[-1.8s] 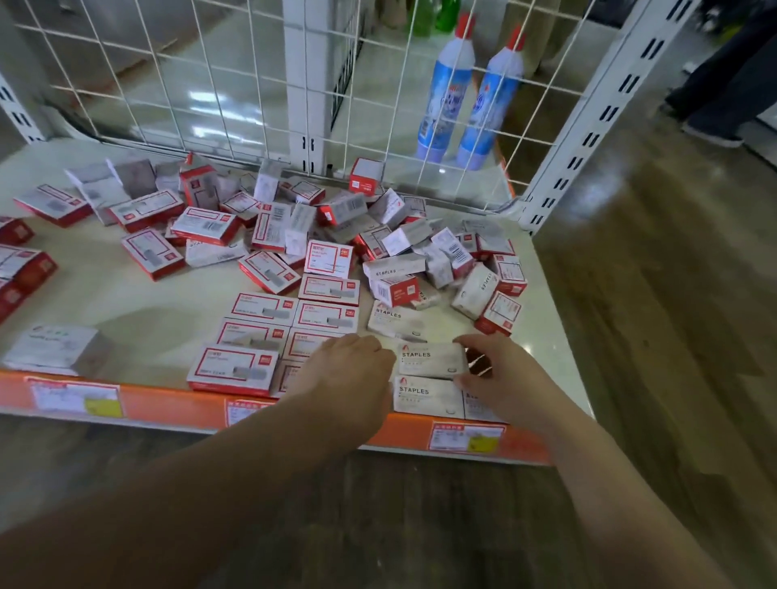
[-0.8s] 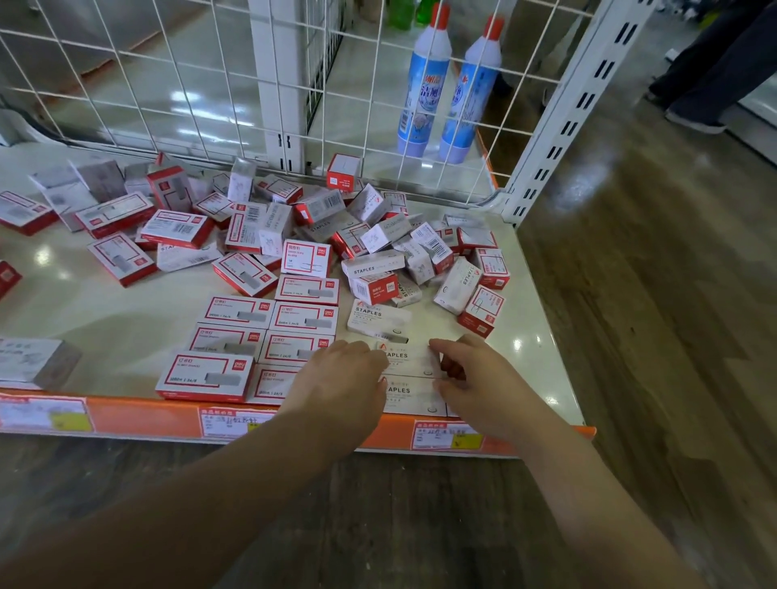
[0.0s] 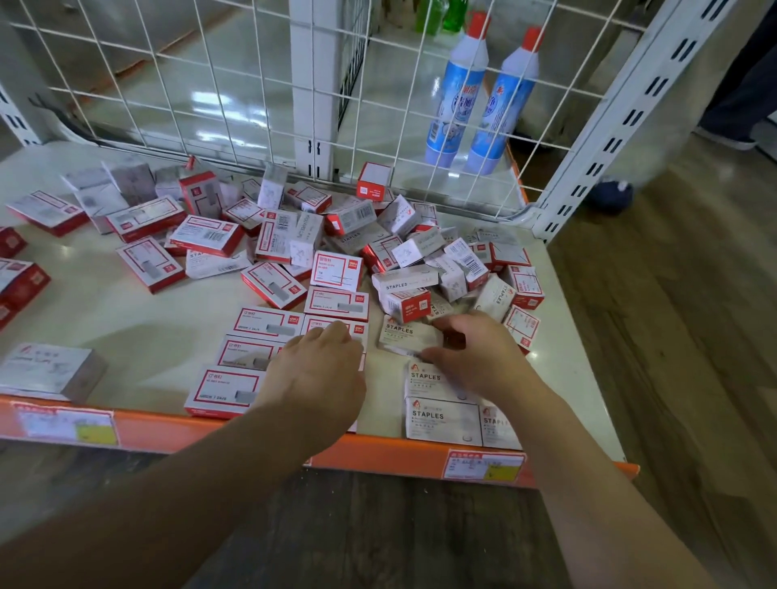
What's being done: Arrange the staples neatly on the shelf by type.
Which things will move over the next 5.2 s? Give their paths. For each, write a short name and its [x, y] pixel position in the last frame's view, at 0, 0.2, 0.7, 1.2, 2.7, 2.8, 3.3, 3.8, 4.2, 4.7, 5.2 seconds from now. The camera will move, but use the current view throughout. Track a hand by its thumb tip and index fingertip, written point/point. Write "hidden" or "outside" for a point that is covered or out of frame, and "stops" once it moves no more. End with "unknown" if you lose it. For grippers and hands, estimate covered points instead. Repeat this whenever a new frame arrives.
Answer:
white staples box: [410, 336] [411, 334] [437, 351] [432, 373] [501, 387] [501, 386] [491, 388] stops
red and white paper clip box: [521, 328] [521, 328] [521, 328] [521, 328] [521, 328] [521, 328] [521, 328] [517, 329] [520, 333] [433, 381] [408, 389]
left hand: [371, 352]/[369, 330] [373, 350]/[371, 321] [400, 341]/[394, 304] [399, 374]/[390, 347] [482, 404]/[480, 383] [482, 402]/[480, 382] [488, 402]/[486, 378] [483, 405]/[484, 374] [443, 386]/[451, 352] [397, 363]/[393, 330] [383, 363]/[381, 385]
right hand: [415, 345]/[421, 324] [418, 339]/[425, 317] [444, 382]/[460, 331] [447, 396]/[451, 338] [518, 387]/[512, 353] [517, 383]/[507, 356] [520, 366]/[516, 345] [507, 343]/[511, 317] [510, 350]/[523, 307] [440, 399]/[427, 322] [417, 411]/[390, 331]

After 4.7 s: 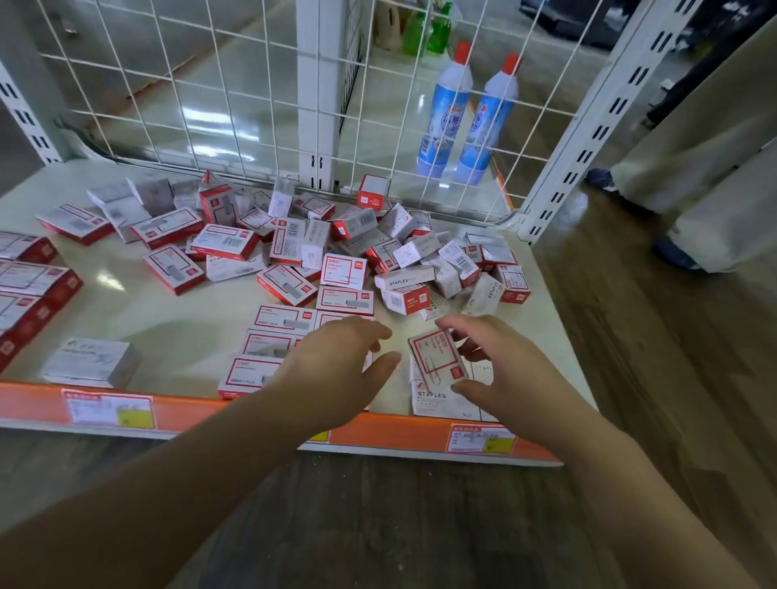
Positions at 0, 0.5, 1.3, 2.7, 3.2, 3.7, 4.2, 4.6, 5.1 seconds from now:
red and white paper clip box: [437, 359] [416, 365] [415, 357] [353, 334] [171, 272] [78, 250] [51, 240] [51, 247] [55, 252]
left hand: [405, 346]/[399, 320] [393, 346]/[393, 364] [394, 360]/[395, 337] [290, 326]/[295, 287] [45, 285]/[62, 266] outside [13, 249]/[23, 227] [7, 244]/[27, 242] [12, 243]/[29, 220]
right hand: [443, 377]/[429, 310] [424, 386]/[399, 316] [427, 375]/[421, 319] [355, 357]/[367, 321] [192, 293]/[208, 264] [103, 268]/[120, 239] [74, 254]/[86, 234] [65, 264]/[80, 238] [84, 254]/[81, 238]

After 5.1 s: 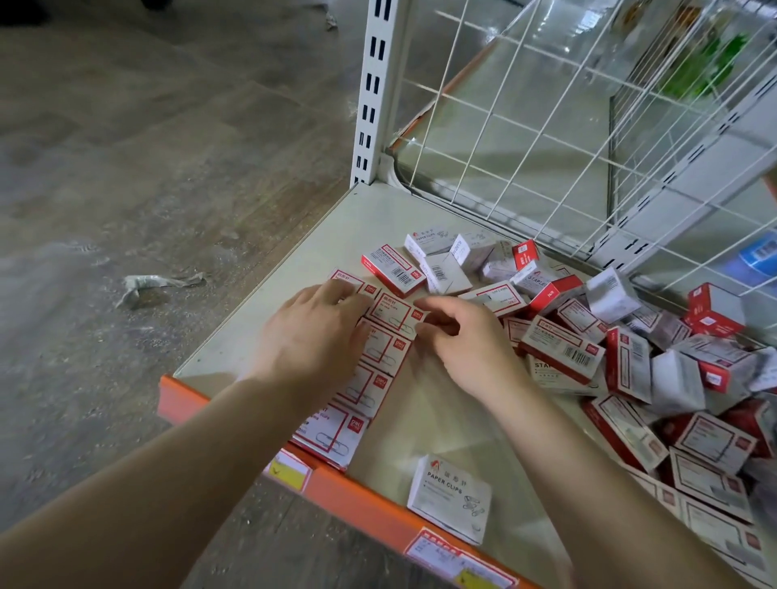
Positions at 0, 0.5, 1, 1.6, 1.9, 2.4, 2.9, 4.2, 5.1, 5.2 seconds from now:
red and white staples box: [562, 349] [562, 349] [562, 349] [562, 349] [553, 341] [556, 349] [636, 427] [683, 525] [754, 529] [748, 529]
left hand: [376, 306]/[381, 273] [374, 313]/[387, 287] [375, 311]/[386, 284] [406, 329]/[411, 302] [470, 375]/[472, 368] [505, 411]/[505, 399] [581, 415]/[560, 390] [648, 477]/[666, 517] [717, 529]/[776, 547] [724, 530]/[759, 549]
right hand: [415, 321]/[408, 297] [411, 320]/[401, 296] [411, 318]/[402, 294] [481, 346]/[466, 327] [565, 374]/[549, 348] [572, 371]/[583, 347] [673, 460]/[663, 412] [742, 576]/[735, 490] outside outside

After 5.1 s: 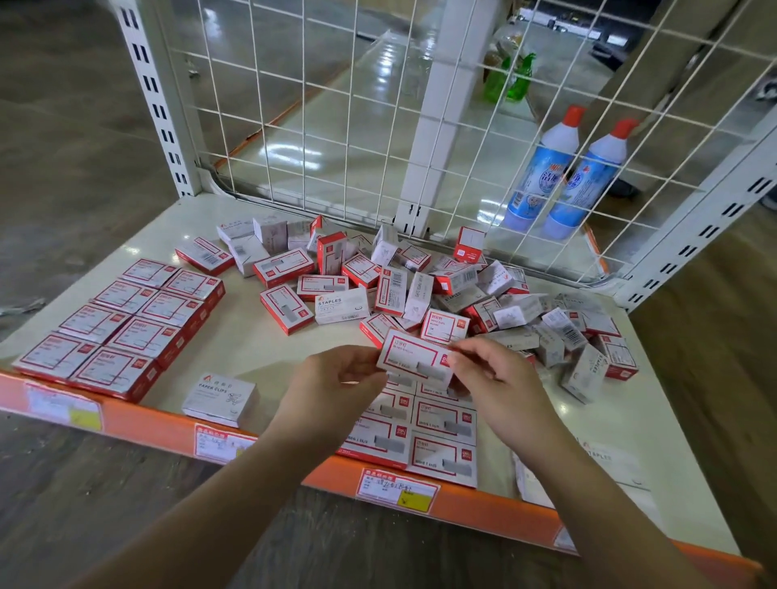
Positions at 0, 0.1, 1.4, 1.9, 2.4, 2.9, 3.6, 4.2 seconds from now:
red and white staples box: [416, 359] [417, 362] [448, 392] [455, 434] [446, 444] [446, 454] stops
left hand: [386, 363]/[397, 355] [388, 361]/[396, 362] [397, 392]/[393, 354] [423, 446]/[428, 393] [427, 445]/[432, 391] [430, 450]/[436, 398] [430, 453]/[433, 393] [412, 391]/[407, 371]
right hand: [447, 351]/[436, 346] [447, 351]/[435, 345] [453, 415]/[465, 380] [469, 458]/[467, 409] [453, 448]/[451, 400] [453, 460]/[449, 409] [453, 455]/[455, 402] [484, 370]/[474, 358]

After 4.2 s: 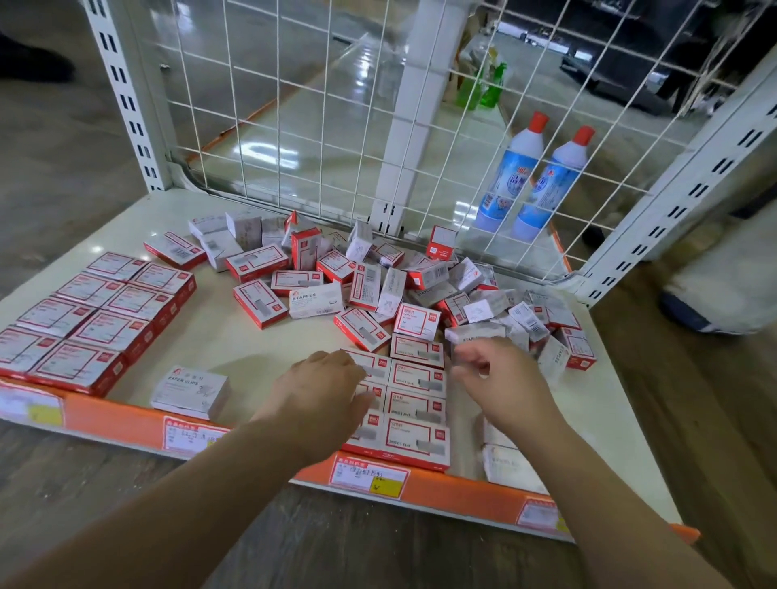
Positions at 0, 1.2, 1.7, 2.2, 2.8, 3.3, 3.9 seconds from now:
red and white paper clip box: [416, 322] [422, 311] [401, 347] [375, 354] [295, 315] [218, 294] [128, 290]
left hand: [384, 380]/[379, 362] [377, 343]/[380, 316] [379, 341]/[383, 333] [357, 353]/[354, 344] [270, 308]/[276, 294] [128, 308]/[145, 284] [26, 335]/[50, 306]
right hand: [452, 359]/[444, 349] [430, 323]/[430, 292] [408, 358]/[404, 309] [382, 372]/[383, 316] [309, 328]/[318, 281] [233, 309]/[249, 274] [143, 299]/[159, 277]

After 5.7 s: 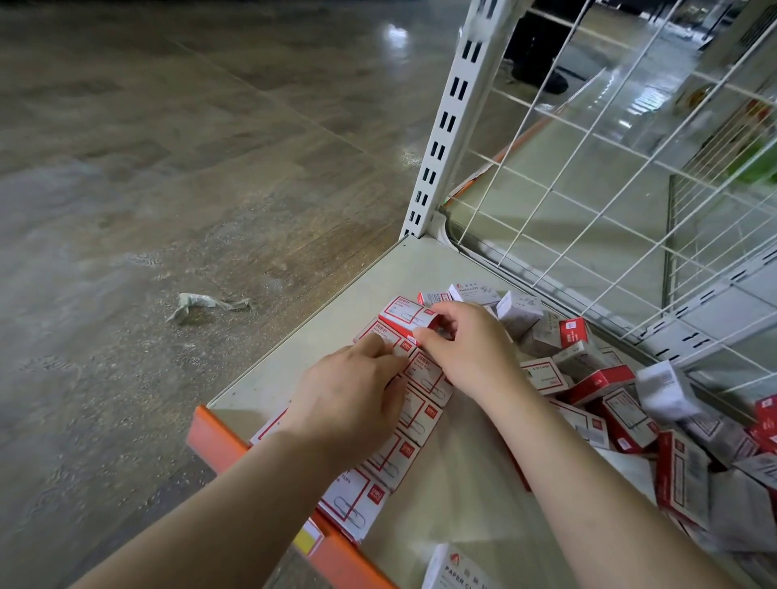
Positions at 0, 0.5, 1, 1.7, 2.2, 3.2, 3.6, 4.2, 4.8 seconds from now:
red and white staples box: [435, 298] [435, 298] [435, 298] [435, 298] [445, 307] [446, 307] [457, 309] [501, 356] [543, 508]
left hand: [409, 370]/[417, 352] [413, 359]/[420, 347] [412, 364]/[422, 340] [409, 375]/[416, 347] [406, 383]/[405, 370] [409, 382]/[406, 380] [408, 378]/[401, 384] [465, 403]/[468, 337] [507, 527]/[515, 498]
right hand: [415, 319]/[424, 294] [416, 322]/[425, 297] [428, 325]/[423, 300] [426, 323]/[419, 298] [463, 320]/[456, 296] [442, 321]/[456, 322] [458, 324]/[468, 324] [515, 375]/[522, 347] [603, 532]/[591, 510]

